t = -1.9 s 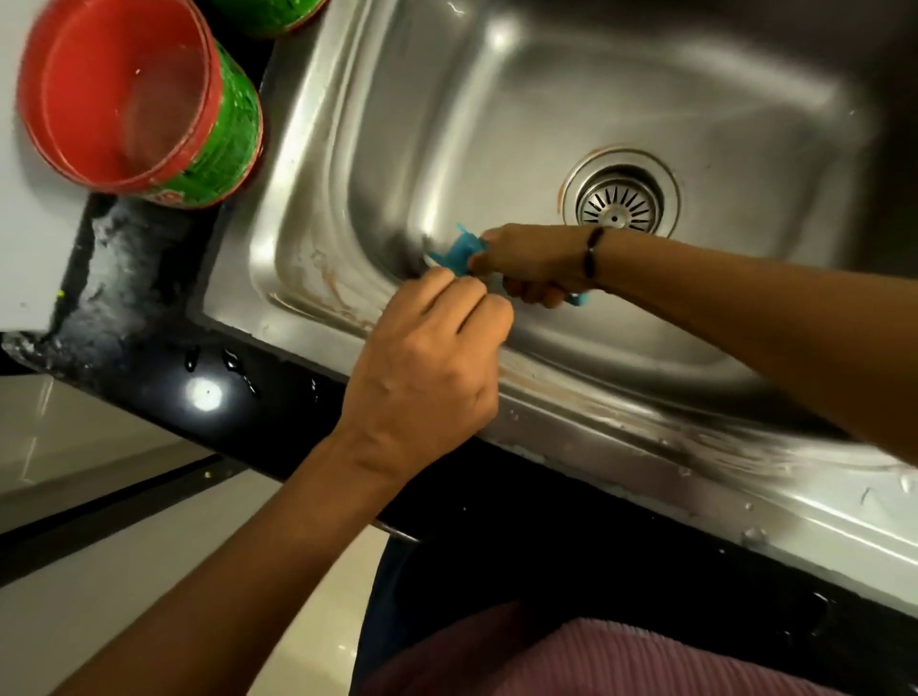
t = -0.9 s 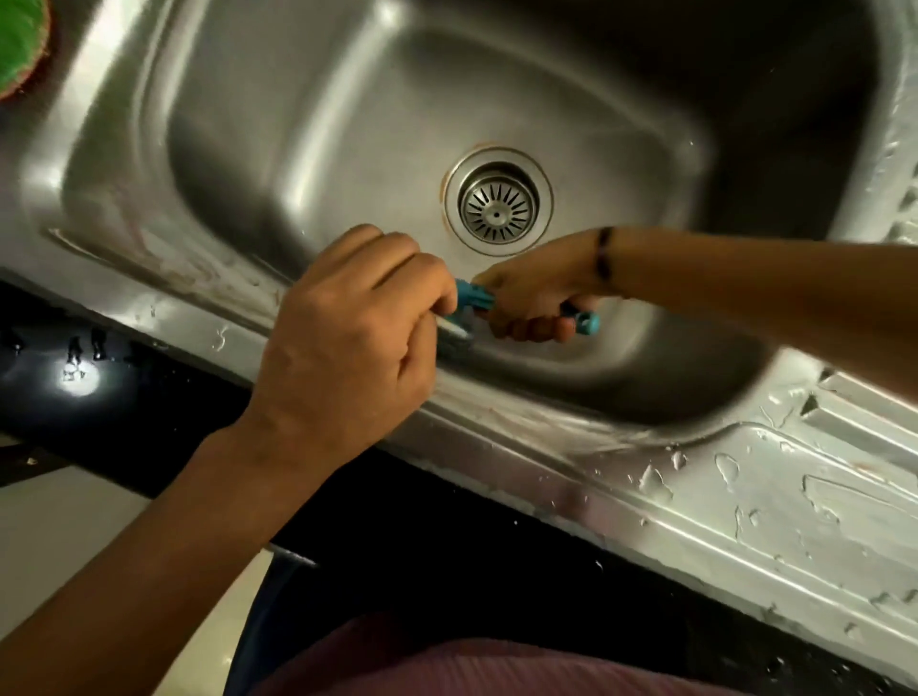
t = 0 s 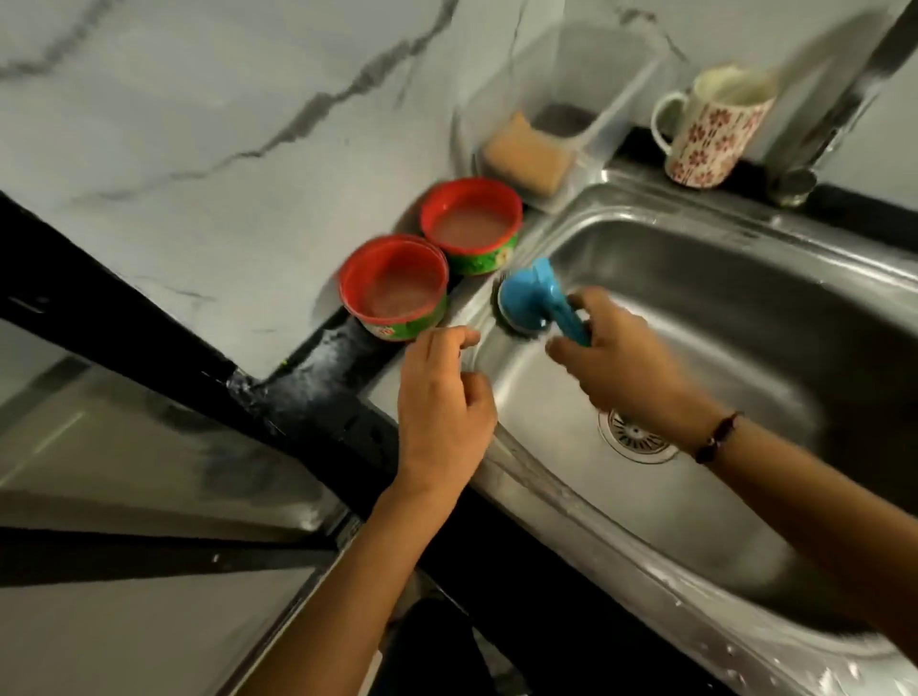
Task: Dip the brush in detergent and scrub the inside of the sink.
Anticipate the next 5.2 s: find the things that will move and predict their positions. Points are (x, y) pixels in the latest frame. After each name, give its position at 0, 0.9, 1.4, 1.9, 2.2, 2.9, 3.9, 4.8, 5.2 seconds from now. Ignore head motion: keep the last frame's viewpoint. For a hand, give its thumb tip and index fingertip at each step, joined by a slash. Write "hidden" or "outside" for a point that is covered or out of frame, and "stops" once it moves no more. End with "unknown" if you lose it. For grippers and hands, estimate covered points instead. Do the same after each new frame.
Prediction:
blue dish brush: (542, 297) (470, 355) (426, 369) (454, 398) (448, 386) (456, 343) (450, 368) (541, 254) (537, 257)
left hand: (467, 373)/(475, 335) (389, 430)/(377, 362) (389, 448)/(372, 377) (401, 434)/(376, 369) (397, 436)/(375, 363) (415, 412)/(424, 352) (388, 390)/(416, 359) (456, 369)/(488, 342) (458, 362)/(489, 340)
right hand: (549, 332)/(550, 306) (478, 368)/(468, 362) (446, 379)/(438, 376) (475, 403)/(454, 402) (467, 390)/(453, 384) (467, 360)/(463, 365) (452, 385)/(455, 367) (546, 265)/(542, 269) (539, 268)/(537, 271)

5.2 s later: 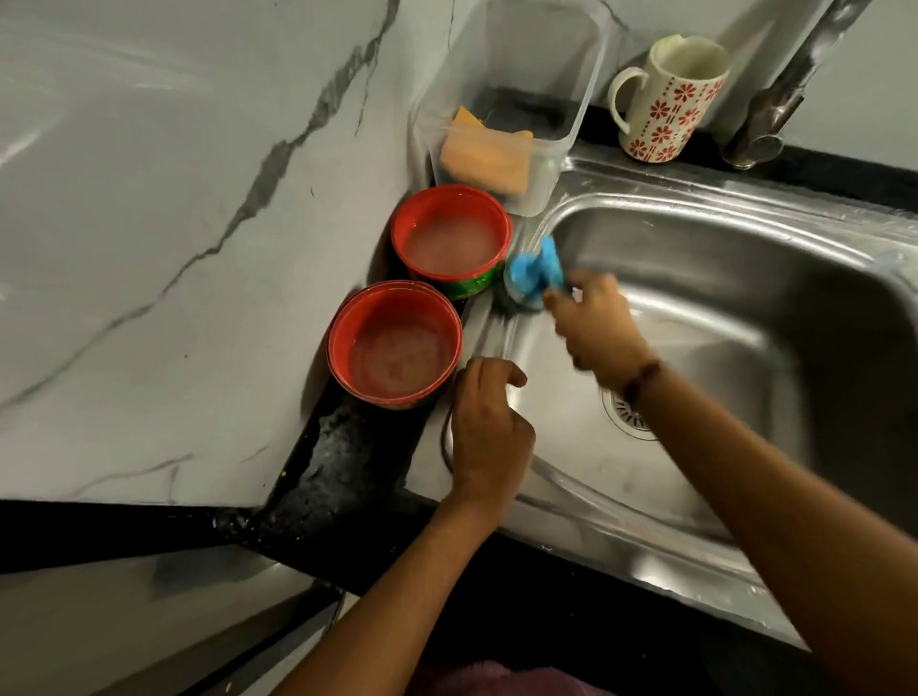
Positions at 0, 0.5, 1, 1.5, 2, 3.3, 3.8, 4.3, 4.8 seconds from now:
blue dish brush: (539, 273) (549, 246) (556, 224) (589, 147) (604, 155) (447, 229) (582, 430) (569, 472) (699, 529)
left hand: (495, 416)/(521, 381) (494, 420)/(523, 391) (503, 390)/(538, 369) (555, 351)/(583, 339) (533, 346)/(561, 326) (539, 357)/(550, 330) (482, 437)/(504, 428) (490, 443)/(512, 418) (526, 487)/(545, 480)
right hand: (548, 286)/(539, 287) (563, 258)/(557, 263) (565, 240)/(558, 240) (594, 156)/(594, 161) (621, 163)/(620, 162) (456, 234)/(475, 250) (609, 434)/(601, 458) (610, 483)/(587, 467) (728, 525)/(715, 524)

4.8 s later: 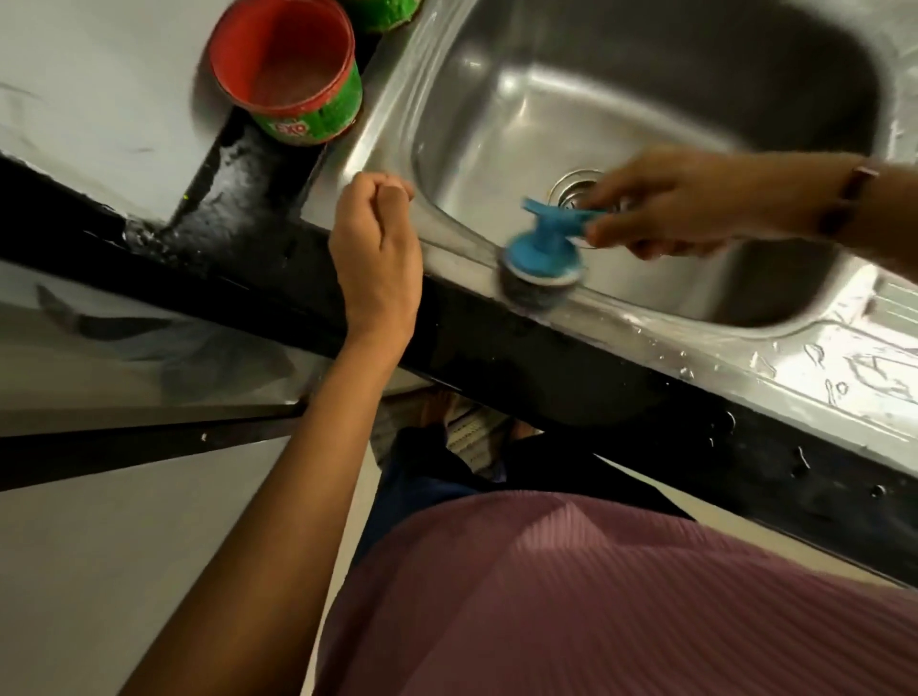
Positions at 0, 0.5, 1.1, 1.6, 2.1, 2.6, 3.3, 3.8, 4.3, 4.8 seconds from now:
blue dish brush: (552, 241) (606, 256) (803, 318) (789, 333) (714, 301) (651, 251) (477, 189) (579, 223) (513, 90) (565, 170)
left hand: (393, 192)/(417, 194) (475, 183)/(484, 200) (594, 258)/(566, 199) (591, 236)/(571, 200) (580, 224)/(562, 201) (535, 183)/(514, 168) (534, 183)/(523, 178) (572, 187)/(564, 191) (546, 163)/(547, 158) (565, 165)/(564, 165)
right hand: (576, 231)/(570, 240) (634, 268)/(632, 286) (833, 334)/(823, 319) (821, 352)/(825, 335) (732, 321)/(751, 306) (669, 256)/(671, 266) (517, 224)/(521, 237) (589, 239)/(602, 226) (516, 93)/(525, 120) (569, 173)/(582, 193)

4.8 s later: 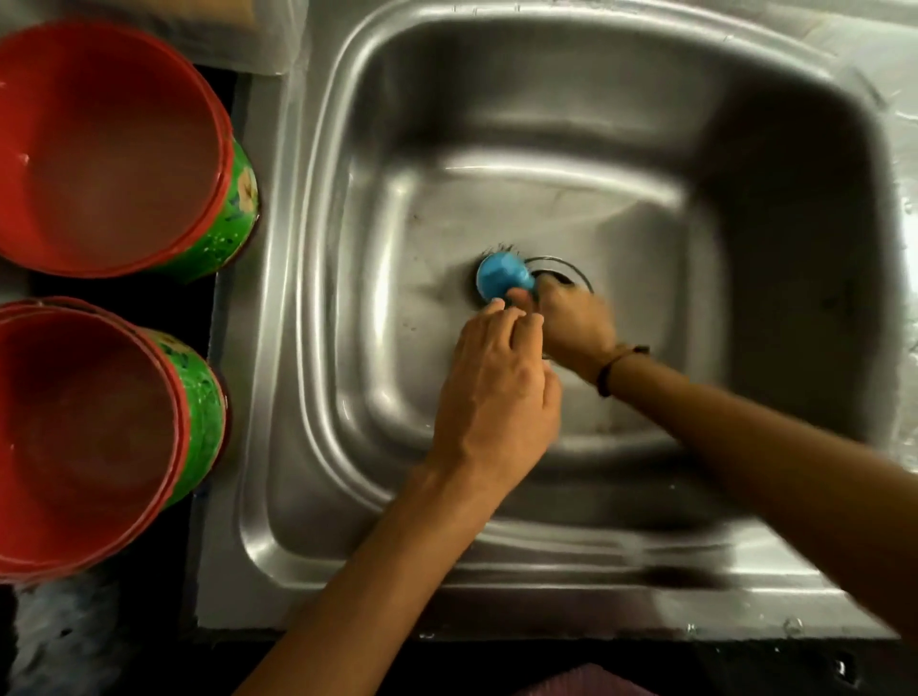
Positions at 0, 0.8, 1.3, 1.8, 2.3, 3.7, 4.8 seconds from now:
blue dish brush: (506, 277) (608, 285) (590, 199) (582, 349) outside outside outside
left hand: (543, 356)/(527, 323) (548, 369)/(534, 341) (583, 366)/(564, 343) (494, 425)/(481, 358) (360, 476)/(200, 338) outside (904, 477)/outside
right hand: (516, 287)/(534, 294) (617, 292)/(639, 300) (600, 207)/(615, 220) (590, 372)/(602, 372) (10, 182)/outside outside outside

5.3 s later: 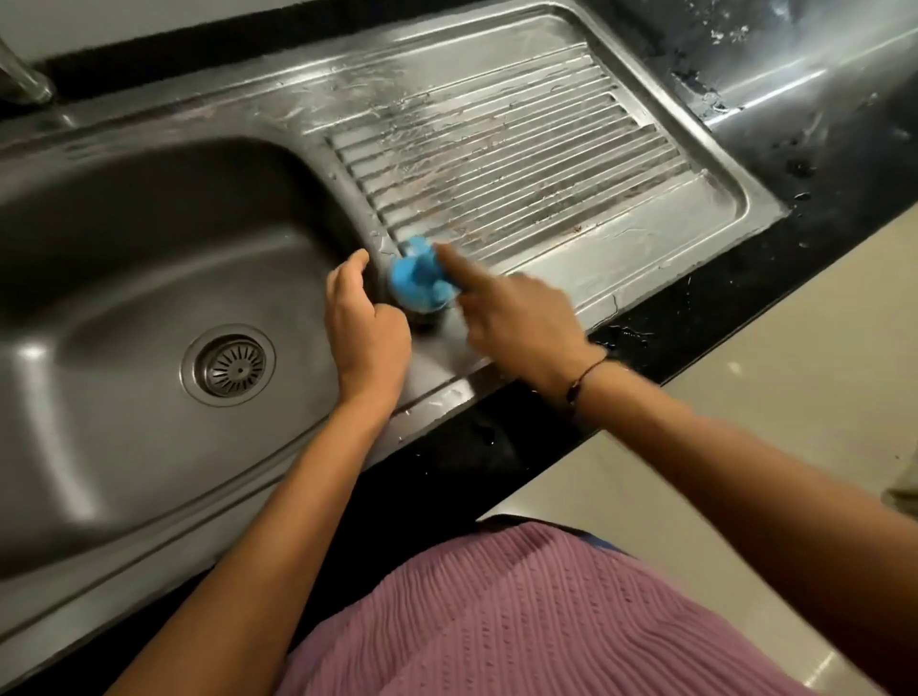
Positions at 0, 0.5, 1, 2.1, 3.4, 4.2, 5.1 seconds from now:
blue dish brush: (423, 276) (412, 254) (354, 187) (281, 100) outside outside (264, 76)
left hand: (367, 319)/(356, 251) (329, 325)/(320, 258) (321, 317)/(311, 262) (308, 234)/(294, 186) outside outside (278, 197)/(257, 153)
right hand: (460, 291)/(432, 225) (447, 270)/(411, 225) (352, 199)/(376, 162) (291, 117)/(310, 98) outside outside (297, 76)/(264, 40)

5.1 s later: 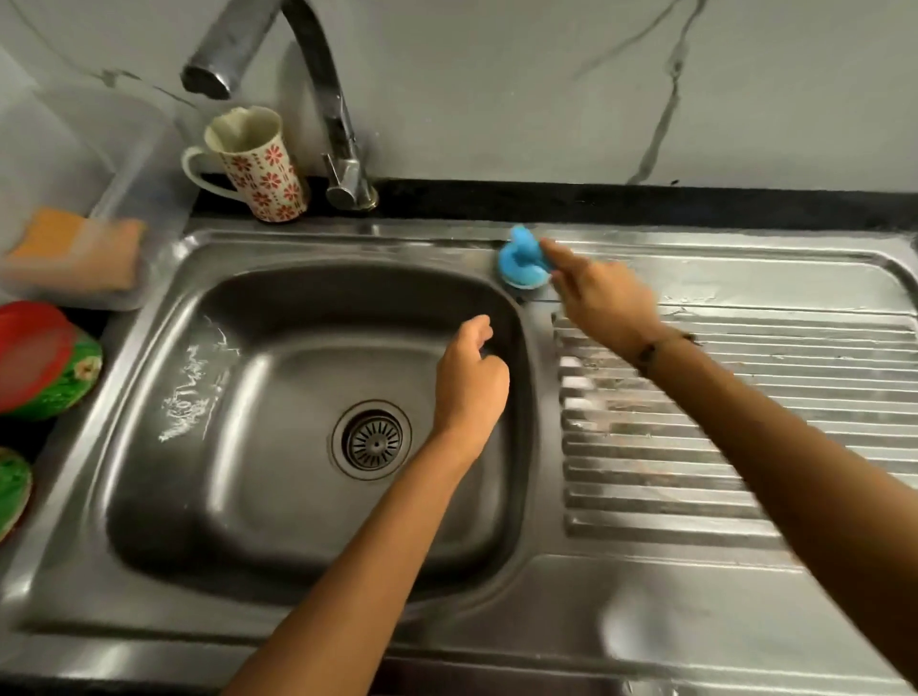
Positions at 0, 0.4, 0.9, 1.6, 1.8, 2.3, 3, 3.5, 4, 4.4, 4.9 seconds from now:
blue dish brush: (526, 260) (461, 247) (534, 241) (407, 248) (379, 252) (543, 243) (552, 262) (608, 283) (805, 277) (716, 252) (635, 244)
left hand: (480, 369)/(485, 318) (493, 360)/(498, 310) (483, 356)/(489, 310) (445, 357)/(440, 311) (421, 368)/(416, 319) (545, 339)/(534, 294) (554, 352)/(546, 299) (573, 344)/(557, 312) (599, 325)/(592, 294) (580, 301)/(573, 263) (629, 298)/(620, 255)
right hand: (554, 271)/(542, 232) (488, 245)/(472, 207) (560, 246)/(545, 207) (432, 258)/(413, 217) (407, 258)/(384, 221) (571, 246)/(556, 215) (584, 269)/(569, 238) (639, 303)/(626, 268) (832, 290)/(814, 262) (750, 273)/(738, 241) (644, 274)/(651, 224)

